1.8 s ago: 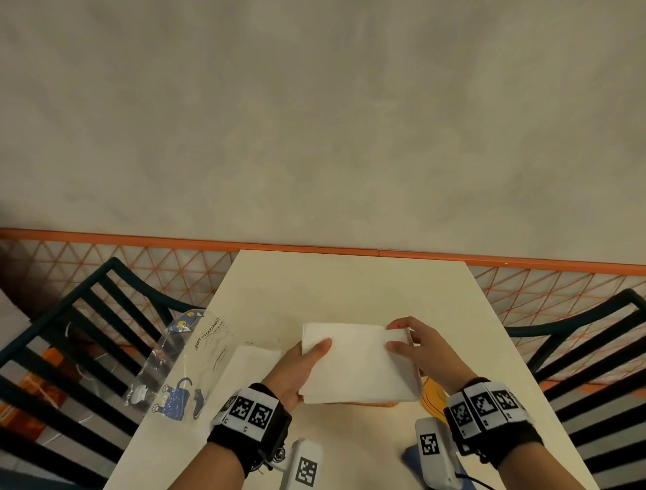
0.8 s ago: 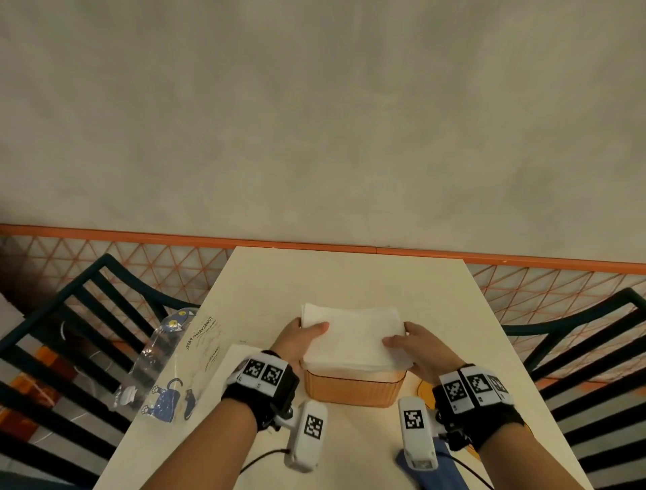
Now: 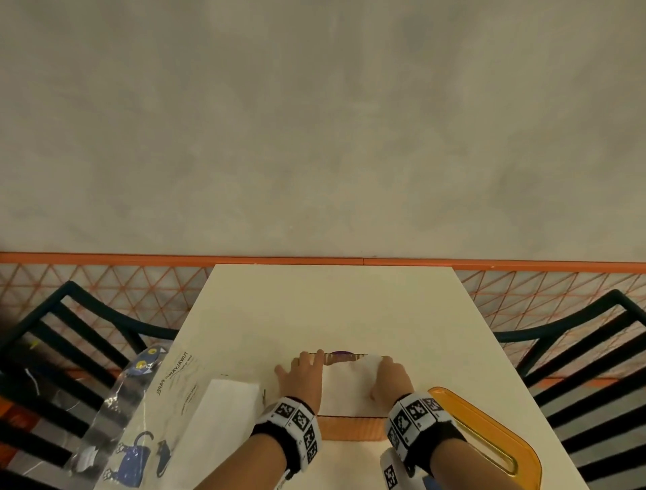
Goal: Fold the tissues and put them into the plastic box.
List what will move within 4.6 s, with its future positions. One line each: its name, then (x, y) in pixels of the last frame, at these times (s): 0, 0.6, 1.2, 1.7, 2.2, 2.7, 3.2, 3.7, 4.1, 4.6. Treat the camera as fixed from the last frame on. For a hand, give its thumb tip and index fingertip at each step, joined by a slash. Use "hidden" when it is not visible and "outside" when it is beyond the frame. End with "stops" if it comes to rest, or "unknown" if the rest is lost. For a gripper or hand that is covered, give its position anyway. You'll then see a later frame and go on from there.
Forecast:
white folded tissue: (218, 426) (218, 426) (218, 426) (218, 426) (218, 426) (218, 426) (223, 414) (223, 412) (214, 382) (316, 368)
left hand: (309, 384)/(319, 348) (314, 403)/(335, 376) (322, 397)/(324, 375) (304, 381)/(314, 366) (324, 394)/(317, 418) (297, 373)/(300, 375) (242, 429)/(224, 409) (224, 436)/(222, 413) (198, 390)/(204, 371) (310, 401)/(308, 361)
right hand: (380, 377)/(380, 364) (373, 384)/(340, 369) (371, 393)/(342, 375) (384, 382)/(351, 356) (378, 387)/(356, 369) (381, 370)/(367, 354) (398, 396)/(382, 352) (396, 398)/(382, 351) (379, 358)/(387, 333) (333, 357)/(326, 346)

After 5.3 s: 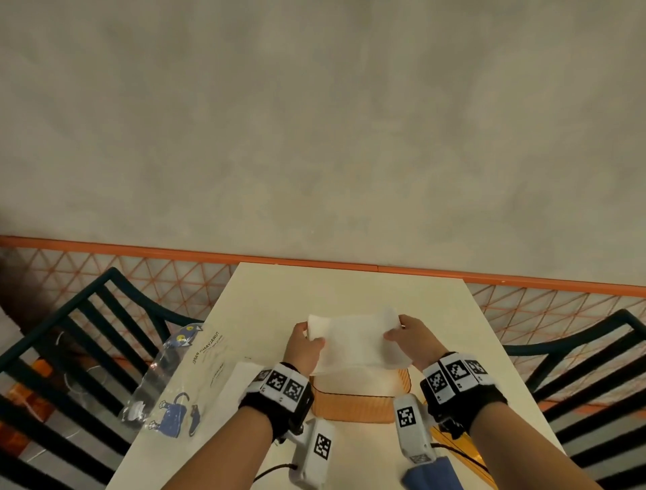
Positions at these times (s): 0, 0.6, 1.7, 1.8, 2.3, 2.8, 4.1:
white folded tissue: (354, 341) (357, 370) (352, 376) stops
white folded tissue: (234, 394) (234, 394) (234, 394) (234, 394) (252, 378) (249, 377) (337, 337)
left hand: (320, 337)/(309, 323) (316, 360)/(322, 327) (303, 340)/(307, 330) (268, 351)/(270, 343) (264, 400)/(251, 392) (249, 391)/(249, 380) (312, 321)/(316, 324)
right hand: (387, 332)/(384, 329) (392, 361)/(391, 353) (378, 370)/(370, 347) (384, 360)/(377, 346) (392, 378)/(384, 366) (389, 377)/(382, 364) (361, 320)/(360, 320)

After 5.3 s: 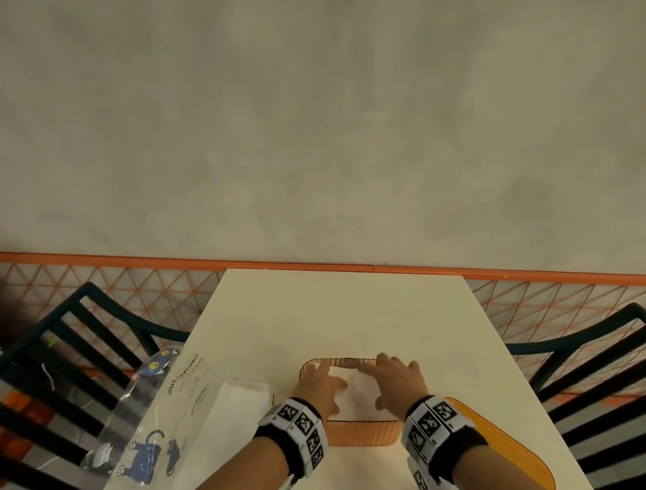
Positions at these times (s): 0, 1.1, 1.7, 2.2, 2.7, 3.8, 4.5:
white folded tissue: (230, 422) (237, 415) (234, 417) (227, 400) (318, 401) (365, 380) (356, 398)
left hand: (329, 400)/(340, 373) (259, 429)/(236, 407) (246, 433)/(238, 414) (217, 402)/(218, 379) (298, 393)/(311, 374) (325, 360)/(327, 359) (321, 376)/(326, 341)
right hand: (379, 394)/(358, 359) (396, 392)/(367, 373) (392, 396)/(368, 377) (383, 385)/(370, 369) (331, 354)/(338, 342) (394, 359)/(393, 349) (388, 386)/(377, 347)

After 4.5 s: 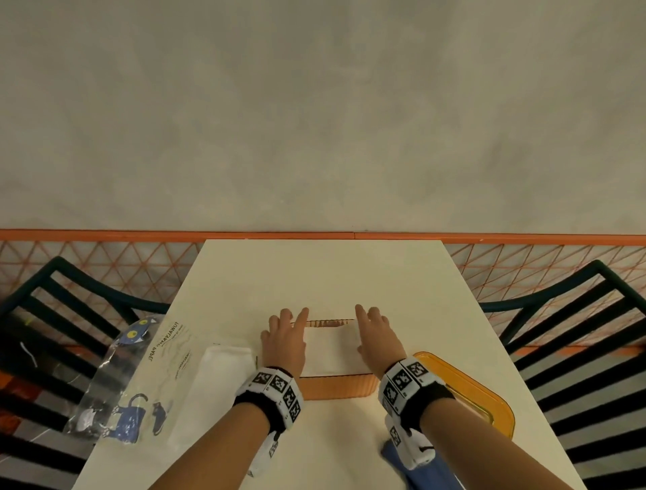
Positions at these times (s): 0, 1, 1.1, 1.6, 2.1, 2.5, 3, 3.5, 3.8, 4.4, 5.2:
white folded tissue: (331, 351) (324, 361) (321, 377) (321, 377) (321, 377) (321, 377) (321, 377) (321, 377) (321, 377) (321, 377) hidden
white folded tissue: (216, 389) (216, 389) (216, 389) (221, 382) (219, 379) (219, 381) (232, 331) (313, 331) (320, 331) (328, 325) (331, 351)
left hand: (302, 337)/(306, 304) (305, 347)/(310, 332) (270, 330)/(279, 322) (245, 399)/(220, 382) (233, 399)/(223, 380) (224, 392)/(222, 380) (216, 342)/(219, 331) (298, 355)/(293, 324) (254, 323)/(293, 331) (288, 317)/(289, 317) (309, 350)/(325, 323)
right hand: (366, 343)/(356, 307) (361, 356)/(345, 336) (364, 344)/(350, 328) (382, 360)/(373, 324) (379, 362)/(373, 321) (378, 364)/(373, 321) (350, 322)/(353, 314) (342, 317)/(337, 304) (349, 310)/(337, 296) (361, 319)/(375, 289) (358, 340)/(345, 306)

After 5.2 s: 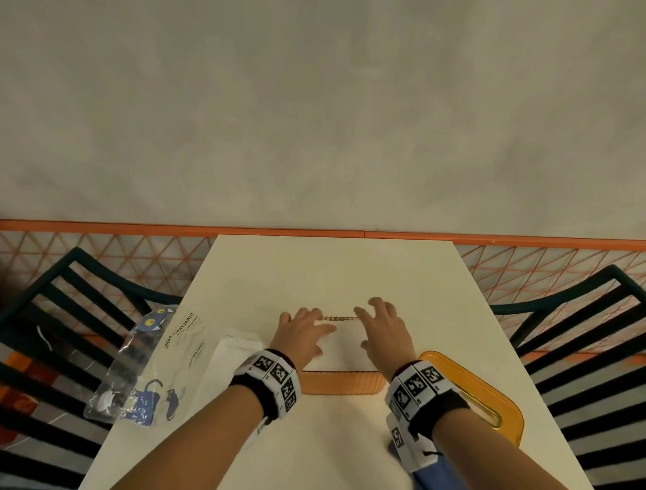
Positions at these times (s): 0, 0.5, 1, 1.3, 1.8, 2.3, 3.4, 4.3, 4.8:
white folded tissue: (224, 372) (224, 372) (224, 372) (234, 383) (230, 364) (230, 366) (229, 380) (275, 351) (323, 375)
left hand: (319, 344)/(335, 319) (307, 366)/(330, 341) (275, 331)/(285, 326) (238, 360)/(241, 353) (249, 369)/(254, 350) (255, 363)/(243, 352) (237, 360)/(235, 376) (261, 314)/(258, 324) (309, 339)/(317, 332)
right hand: (368, 337)/(356, 303) (360, 358)/(341, 338) (363, 356)/(343, 327) (371, 347)/(374, 316) (373, 355)/(378, 319) (374, 357)/(376, 323) (368, 333)/(374, 307) (292, 333)/(285, 323) (346, 307)/(352, 291)

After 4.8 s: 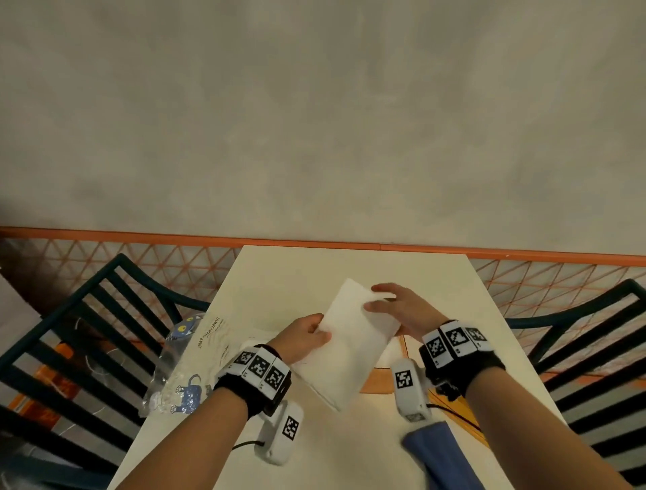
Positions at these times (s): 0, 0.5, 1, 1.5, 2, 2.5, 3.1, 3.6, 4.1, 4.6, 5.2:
white folded tissue: (345, 345) (358, 327) (362, 335) (362, 344) (356, 357) (360, 356) (362, 355) (362, 354) (364, 355) stops
left hand: (329, 333)/(336, 327) (329, 314)/(318, 305) (328, 324)/(316, 294) (337, 347)/(348, 330) (331, 371)/(341, 347) (346, 353)/(344, 348) (356, 368)/(353, 348) (356, 368)/(354, 350) (351, 359)/(354, 355) (348, 368)/(350, 361) (358, 370)/(349, 324)
right hand: (363, 304)/(369, 292) (383, 312)/(383, 314) (392, 332)/(398, 330) (385, 345)/(375, 313) (392, 367)/(370, 343) (379, 367)/(369, 340) (380, 371)/(371, 353) (373, 373)/(369, 356) (384, 356)/(374, 355) (387, 352)/(390, 344) (388, 361)/(386, 329)

